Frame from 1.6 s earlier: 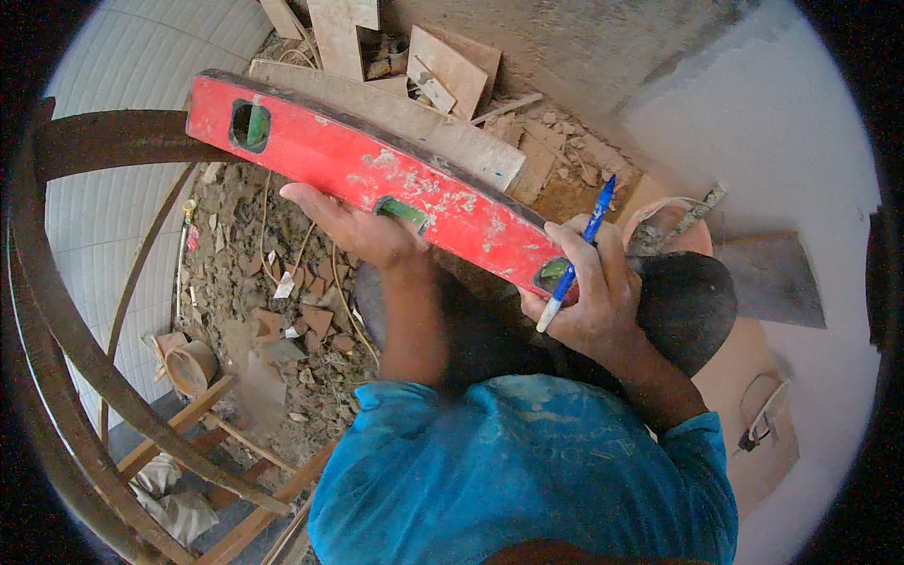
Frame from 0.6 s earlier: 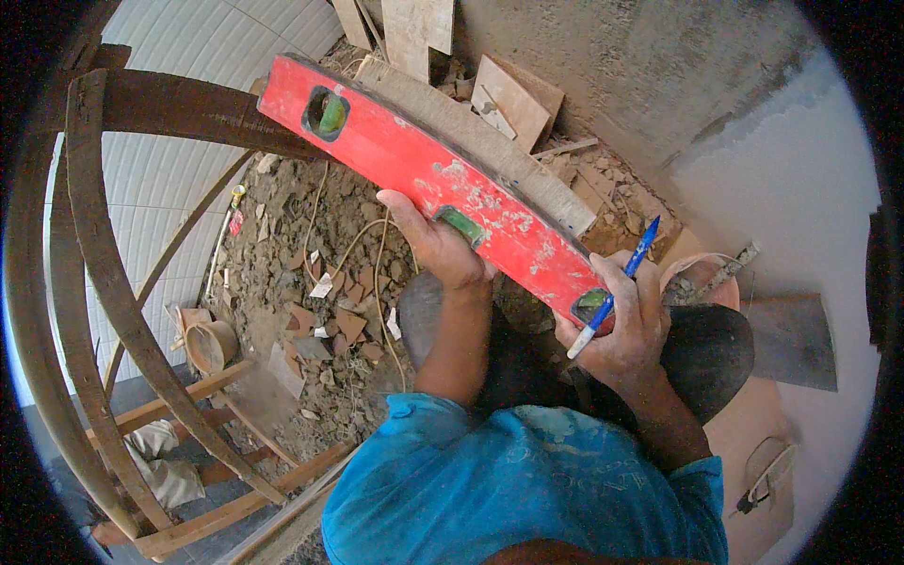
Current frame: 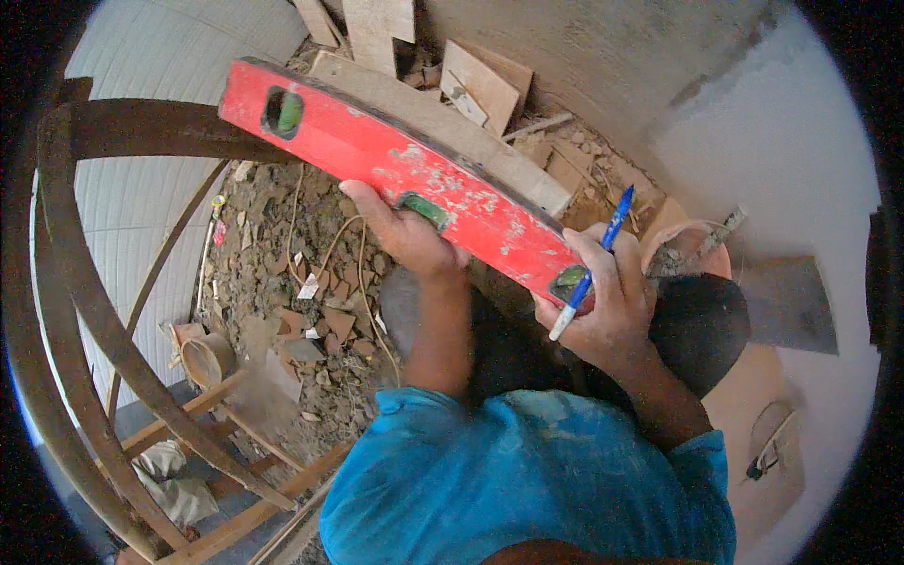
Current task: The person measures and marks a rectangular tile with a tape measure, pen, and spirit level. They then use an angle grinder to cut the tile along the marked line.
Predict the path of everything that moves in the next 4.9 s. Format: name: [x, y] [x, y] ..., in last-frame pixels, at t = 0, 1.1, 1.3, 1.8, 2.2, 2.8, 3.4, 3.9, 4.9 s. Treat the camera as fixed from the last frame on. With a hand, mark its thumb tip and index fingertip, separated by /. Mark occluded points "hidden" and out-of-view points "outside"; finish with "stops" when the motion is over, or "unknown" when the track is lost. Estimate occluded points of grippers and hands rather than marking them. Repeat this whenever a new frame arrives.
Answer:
red spirit level: [414, 175] [426, 187] [424, 184] [419, 175] [441, 187] [460, 186] [459, 193] [437, 216] [437, 211]
rectangular beige tile: [445, 124] [441, 135] [445, 132] [449, 124] [470, 121] [508, 131] [504, 138] [465, 127] [457, 137]
blue marker pen: [597, 258] [593, 265] [593, 264] [597, 261] [691, 227] [516, 56] [521, 80] [545, 198] [583, 256]
white pen cap: [562, 323] [557, 331] [557, 330] [562, 325] [738, 330] [604, 94] [594, 112] [610, 233] [642, 295]
left hand: [340, 192]/[360, 137] [329, 194]/[348, 136] [347, 186]/[368, 134] [407, 161]/[406, 142] [430, 157]/[429, 130] [477, 177]/[467, 135] [472, 169]/[458, 134] [416, 161]/[419, 139] [379, 149]/[389, 129]
right hand: [550, 294]/[575, 232] [543, 295]/[570, 238] [545, 296]/[572, 237] [549, 294]/[574, 233] [660, 236]/[663, 167] [508, 71]/[504, 37] [508, 93]/[499, 60] [546, 205]/[531, 184] [588, 265]/[579, 247]

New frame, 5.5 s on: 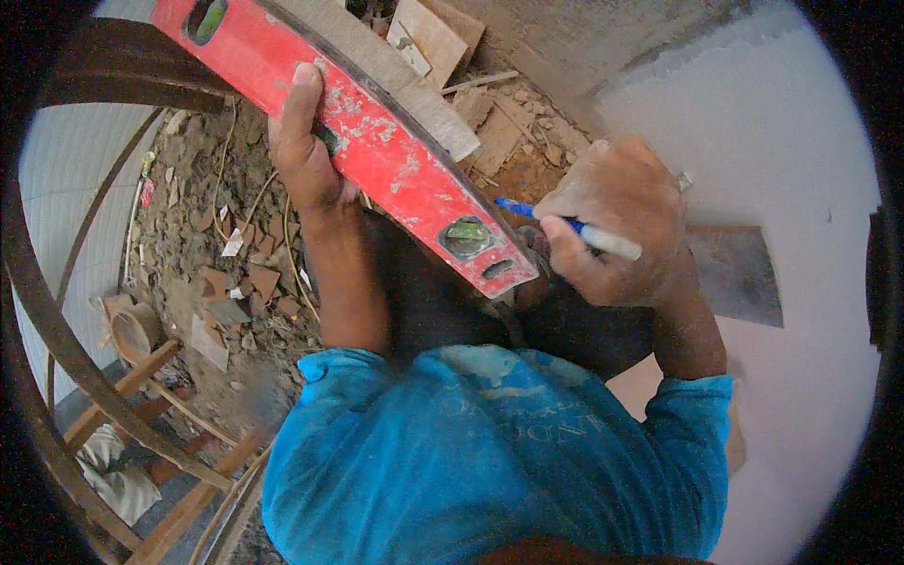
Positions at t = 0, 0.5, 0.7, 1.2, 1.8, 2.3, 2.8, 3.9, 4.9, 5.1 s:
red spirit level: [353, 127] [318, 129] [369, 5] [746, 155] [726, 389] [705, 336] [671, 312] stops
rectangular beige tile: [388, 71] [343, 64] [324, 89] [342, 86] [408, 64] [462, 189] [512, 217] [575, 290] [611, 291] [611, 291]
blue marker pen: [562, 223] [510, 152] hidden hidden hidden hidden hidden hidden hidden [701, 278]
white pen cap: [612, 243] [499, 152] hidden hidden hidden hidden hidden hidden [611, 352] [688, 260]
black tape measure with yellow blade: hidden hidden hidden hidden [629, 314] [629, 314] [624, 323] [744, 299] [577, 335] [572, 327]
left hand: [289, 77]/[305, 55] [258, 123]/[282, 81] [233, 136]/[262, 71] [297, 99]/[310, 71] [351, 96]/[362, 79] [357, 209]/[372, 153] [289, 254]/[375, 136] [522, 330]/[520, 285] [513, 373]/[539, 327] [500, 336]/[508, 341]
right hand: [544, 224]/[551, 212] [470, 205]/[494, 120] [505, 159]/[550, 73] [711, 249]/[760, 226] [615, 401]/[615, 418] [594, 340]/[599, 363] [614, 310]/[635, 311] [668, 335]/[721, 273] [588, 357]/[596, 333] [662, 261]/[671, 250]

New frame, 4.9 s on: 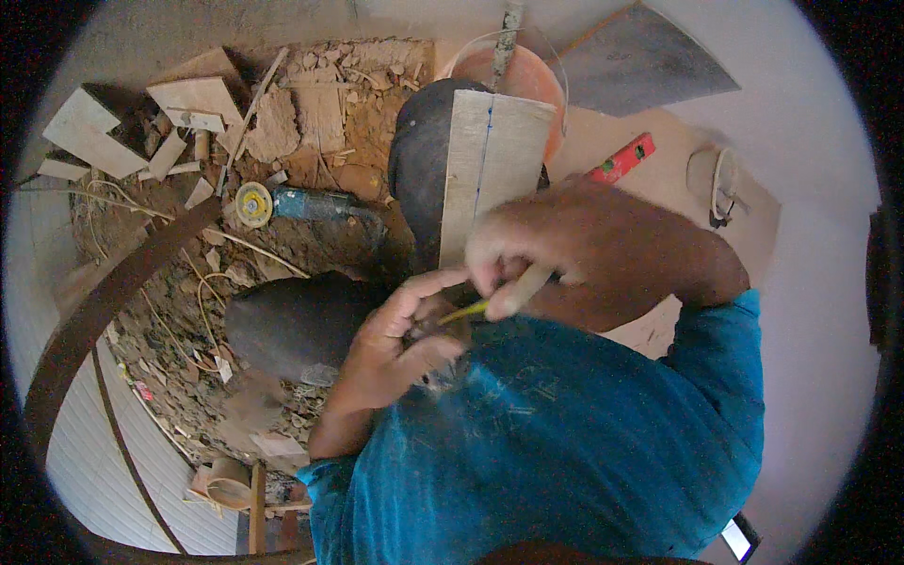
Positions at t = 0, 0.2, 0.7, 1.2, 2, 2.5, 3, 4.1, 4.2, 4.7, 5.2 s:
rectangular beige tile: [492, 177] [492, 177] [492, 177] [479, 218] [460, 255] [465, 280] [451, 307] stops
blue marker pen: hidden [589, 125] [557, 91] [560, 84] [565, 178] [573, 213] [566, 246] [570, 241] [576, 239] [580, 250] [581, 256]
white pen cap: [525, 287] [557, 113] [532, 74] [537, 65] [555, 157] [562, 192] [559, 238] [567, 226] [572, 223] [578, 244] [575, 253]
black tape measure with yellow blade: [438, 346] [422, 347] [382, 340] [367, 359] [361, 352] [359, 359] [341, 360] [337, 352] [342, 349] [343, 337] [344, 339]
left hand: [459, 346]/[457, 279] [428, 313]/[444, 306] [390, 297]/[407, 313] [371, 310]/[393, 331] [369, 316]/[379, 338] [370, 327]/[386, 344] [360, 332]/[373, 349] [354, 330]/[354, 328] [361, 329]/[363, 322] [364, 328]/[373, 302] [362, 325]/[370, 305]
right hand: [501, 313]/[495, 278] [520, 143]/[528, 114] [501, 116]/[494, 75] [518, 117]/[493, 85] [518, 194]/[495, 149] [530, 226]/[514, 190] [521, 257]/[517, 232] [533, 262]/[527, 242] [537, 260]/[531, 241] [541, 267]/[537, 247] [543, 275]/[543, 254]

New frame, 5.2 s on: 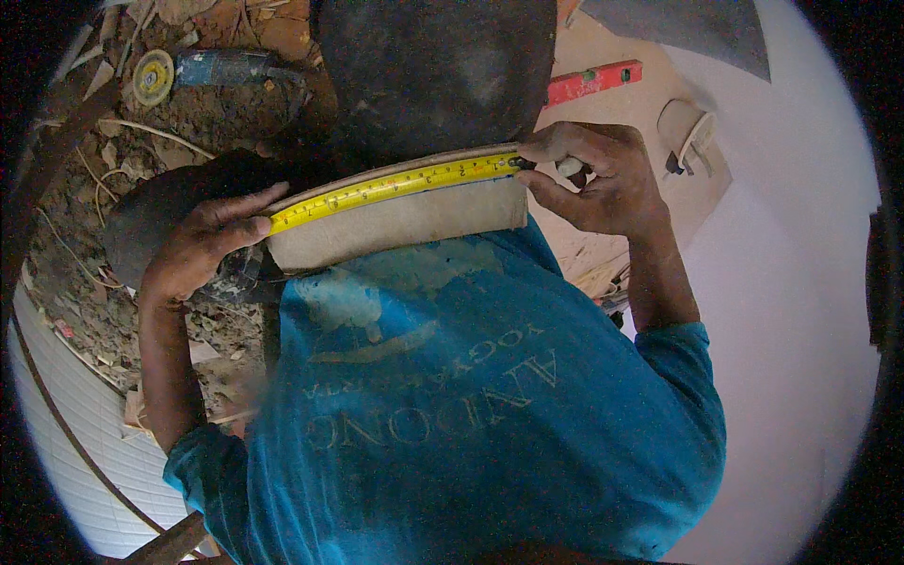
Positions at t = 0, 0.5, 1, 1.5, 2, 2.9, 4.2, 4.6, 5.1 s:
rectangular beige tile: [395, 210] [396, 211] [398, 210] [399, 211] [398, 211] [401, 213] [406, 209] [400, 196] [425, 171]
blue marker pen: [576, 172] [583, 163] [672, 133] [609, 147] [610, 141] [603, 144] [586, 171] [619, 107] [663, 71]
white pen cap: [569, 167] [574, 156] [761, 102] [694, 158] [686, 141] [675, 144] [587, 265] [634, 242] [664, 214]
black tape measure with yellow blade: [236, 271] [238, 273] [238, 275] [238, 275] [238, 272] [239, 273] [239, 288] [219, 306] [249, 286]
left hand: [267, 226]/[281, 195] [270, 227]/[281, 196] [270, 228]/[283, 199] [272, 227]/[283, 201] [272, 224]/[283, 199] [269, 225]/[282, 195] [272, 247]/[285, 185] [255, 275]/[281, 174] [276, 314]/[287, 157]
right hand: [521, 182]/[525, 156] [536, 170]/[536, 138] [747, 119]/[664, 95] [538, 161]/[544, 137] [532, 162]/[540, 143] [527, 163]/[534, 133] [539, 196]/[550, 179] [544, 155]/[540, 132] [582, 94]/[589, 72]

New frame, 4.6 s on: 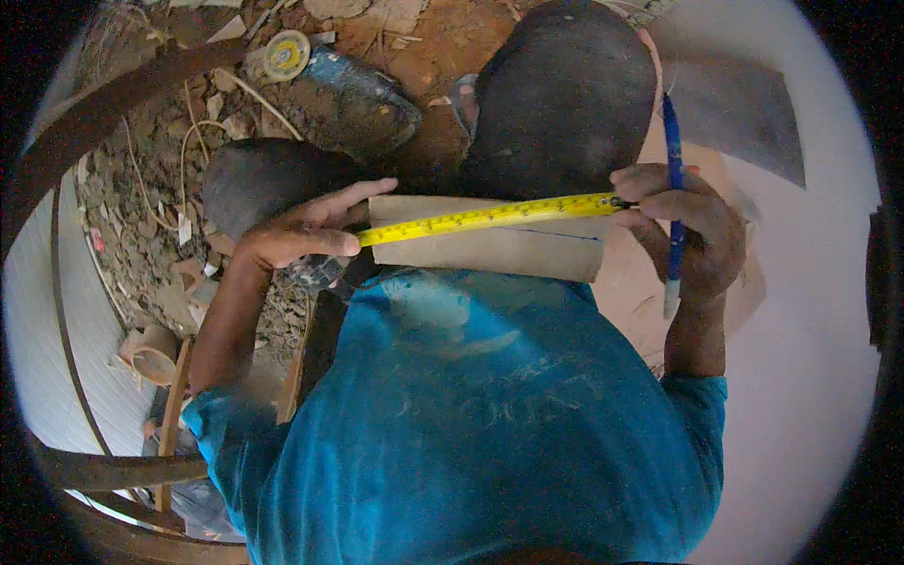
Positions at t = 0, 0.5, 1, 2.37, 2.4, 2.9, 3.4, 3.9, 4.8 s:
rectangular beige tile: [484, 240] [511, 224] [511, 224] [511, 224] [511, 224] [511, 224] [511, 224] [511, 224] [404, 141]
blue marker pen: [675, 198] [708, 174] [714, 174] [544, 92] [553, 86] [716, 53] [625, 41] outside [637, 140]
white pen cap: [671, 298] [695, 280] [692, 298] [432, 147] [438, 144] [460, 100] [478, 88] hidden hidden
black tape measure with yellow blade: [318, 268] [348, 264] [344, 275] [398, 237] [405, 233] [421, 204] [444, 177] [504, 7] [627, 133]
left hand: [357, 258]/[393, 187] [361, 297]/[405, 174] [378, 277]/[402, 173] [422, 166]/[426, 186] [427, 164]/[432, 186] [449, 122]/[469, 113] [472, 103]/[484, 88] outside [258, 95]/[278, 72]
right hand: [618, 225]/[620, 207] [651, 186]/[660, 170] [646, 213]/[655, 186] [551, 102]/[521, 67] [556, 100]/[526, 65] [679, 29]/[638, 8] [577, 35]/[558, 26] [532, 51]/outside [620, 130]/[630, 123]

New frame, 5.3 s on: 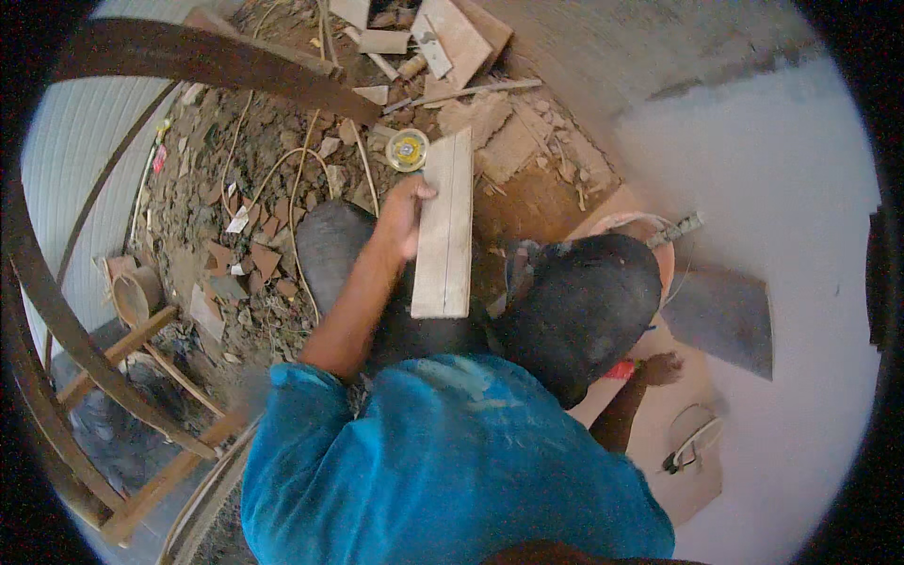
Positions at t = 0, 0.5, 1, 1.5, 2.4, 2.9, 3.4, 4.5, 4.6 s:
rectangular beige tile: [445, 226] [466, 132] [386, 115] [484, 56] [403, 154] [403, 154] [403, 154] [415, 142] [408, 140]
blue angle grinder: [408, 155] [408, 155] [408, 155] [425, 171] [491, 116] [481, 133] [495, 141] [499, 131] [502, 130]
left hand: [435, 184]/[455, 182] [461, 115]/[473, 85] [366, 150]/[365, 113] [428, 165]/[452, 105] [519, 199]/[484, 151] [533, 221]/[489, 162] [537, 228]/[505, 174] [408, 179]/[390, 168] [410, 175]/[394, 167]
right hand: [671, 351]/[677, 358] [593, 67]/[606, 47] [480, 93]/[460, 102] [441, 189]/[448, 178] [502, 146]/[512, 135] [512, 143]/[517, 134] [515, 149]/[512, 147] stops

